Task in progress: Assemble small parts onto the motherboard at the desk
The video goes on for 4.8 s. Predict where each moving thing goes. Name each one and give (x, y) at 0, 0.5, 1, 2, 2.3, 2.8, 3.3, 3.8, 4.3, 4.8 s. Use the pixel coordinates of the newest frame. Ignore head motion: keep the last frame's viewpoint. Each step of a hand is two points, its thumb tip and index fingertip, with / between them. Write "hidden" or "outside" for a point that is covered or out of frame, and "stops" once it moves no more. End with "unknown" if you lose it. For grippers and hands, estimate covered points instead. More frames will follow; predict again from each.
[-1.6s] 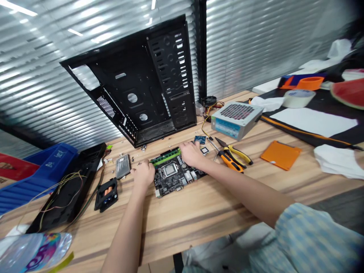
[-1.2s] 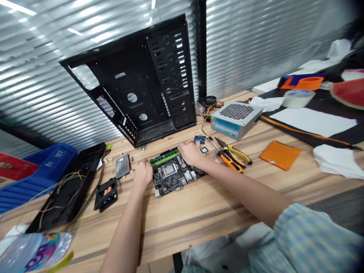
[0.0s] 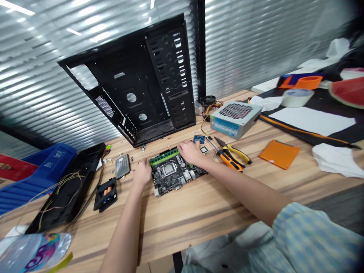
right hand: (179, 146)/(180, 150) (179, 147)/(180, 152) (180, 147)/(180, 153) (179, 146)/(180, 147) (185, 147)/(181, 143) (186, 149)/(182, 145) (184, 149)/(179, 144) (183, 150)/(178, 149) (182, 149)/(177, 147) (180, 150)/(176, 148)

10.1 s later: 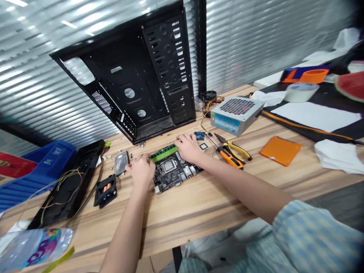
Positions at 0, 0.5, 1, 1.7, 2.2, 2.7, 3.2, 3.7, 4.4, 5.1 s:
left hand: (148, 161)/(152, 158) (149, 161)/(152, 158) (149, 161)/(145, 162) (150, 161)/(147, 161) (147, 162)/(150, 158) (146, 163)/(150, 159) (148, 161)/(148, 159) (150, 160)/(148, 161) (150, 161)/(150, 160) (150, 164)/(149, 158)

